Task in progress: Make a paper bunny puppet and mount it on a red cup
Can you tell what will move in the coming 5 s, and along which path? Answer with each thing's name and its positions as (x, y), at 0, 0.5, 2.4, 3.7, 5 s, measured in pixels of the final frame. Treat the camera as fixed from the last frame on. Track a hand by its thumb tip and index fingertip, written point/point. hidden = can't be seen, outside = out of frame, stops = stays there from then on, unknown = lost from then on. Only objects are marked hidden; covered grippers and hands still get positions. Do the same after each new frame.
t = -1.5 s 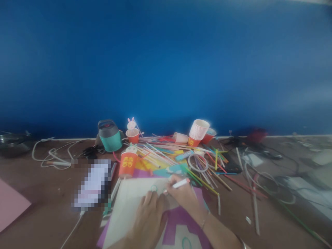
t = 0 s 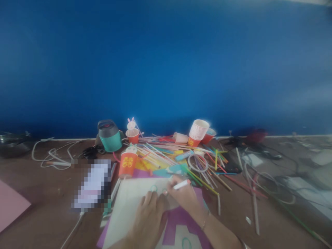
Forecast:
white marker pen with orange end: (179, 185) (179, 186) (167, 178) stops
left hand: (162, 210)/(166, 197) (162, 211)/(166, 198) (151, 208)/(154, 196) stops
right hand: (170, 184)/(174, 189) (169, 185)/(173, 190) (158, 179)/(162, 182) (158, 182)/(162, 184) (159, 182)/(163, 183)

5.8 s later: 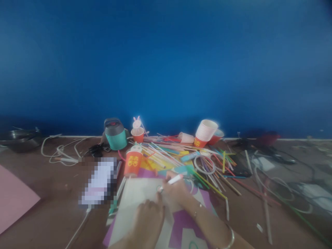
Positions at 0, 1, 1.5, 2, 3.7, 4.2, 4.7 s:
white marker pen with orange end: (173, 181) (172, 181) (172, 181) (172, 181) hidden (185, 185) (188, 179)
left hand: (157, 208)/(158, 194) (157, 208)/(159, 195) (156, 209)/(159, 197) (156, 208)/(158, 194) (157, 201)/(159, 192) (161, 194)/(162, 190) (172, 210)/(173, 198)

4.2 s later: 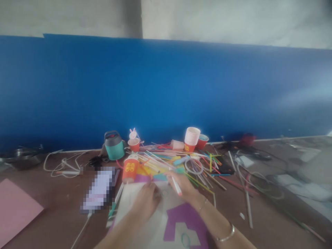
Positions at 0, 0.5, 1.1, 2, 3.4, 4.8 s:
white marker pen with orange end: (176, 185) (178, 178) (177, 180) (175, 183) stops
left hand: (156, 197)/(157, 193) (166, 210)/(168, 201) (168, 212)/(166, 199) (166, 213)/(166, 200) (163, 212)/(167, 200) (163, 212)/(166, 198)
right hand: (169, 180)/(163, 177) (170, 173)/(165, 179) (167, 182)/(172, 184) (166, 184)/(170, 187) stops

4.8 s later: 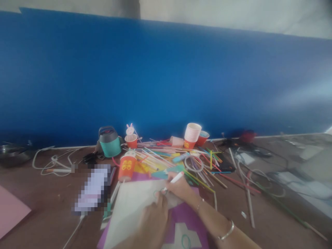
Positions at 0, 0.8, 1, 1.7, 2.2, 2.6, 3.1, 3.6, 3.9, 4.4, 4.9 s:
white marker pen with orange end: (174, 181) (174, 180) (174, 181) (175, 180) (182, 173) (179, 167) (173, 170) (166, 172) (164, 171) stops
left hand: (162, 211)/(165, 196) (162, 210)/(165, 196) (162, 210)/(165, 196) (162, 211)/(164, 197) (161, 203)/(165, 196) (146, 177)/(150, 180) (148, 176)/(151, 173) (152, 168)/(151, 165) (154, 166)/(152, 167) (156, 167)/(156, 169) unknown
right hand: (165, 182)/(170, 184) (166, 183)/(171, 184) (167, 183)/(171, 185) (166, 183)/(170, 185) (171, 168)/(177, 175) (183, 161)/(178, 165) (170, 170)/(169, 170) (169, 173)/(167, 173) (169, 173)/(167, 174) (166, 175)/(163, 175) (166, 173)/(164, 178)

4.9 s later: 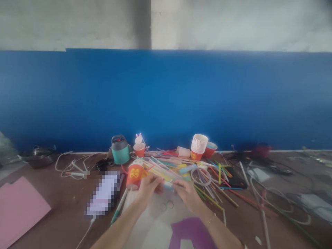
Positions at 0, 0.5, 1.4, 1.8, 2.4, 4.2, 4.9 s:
red paper cup with green-eared bunny puppet: (135, 175) (136, 173) (149, 168) (151, 175) (151, 174) (153, 176) (150, 174)
right hand: (172, 184)/(170, 189) (163, 185)/(155, 180) (153, 186)/(154, 191) (154, 192)/(153, 196) (152, 193)/(154, 197) (151, 193)/(152, 198) (150, 202)/(152, 205)

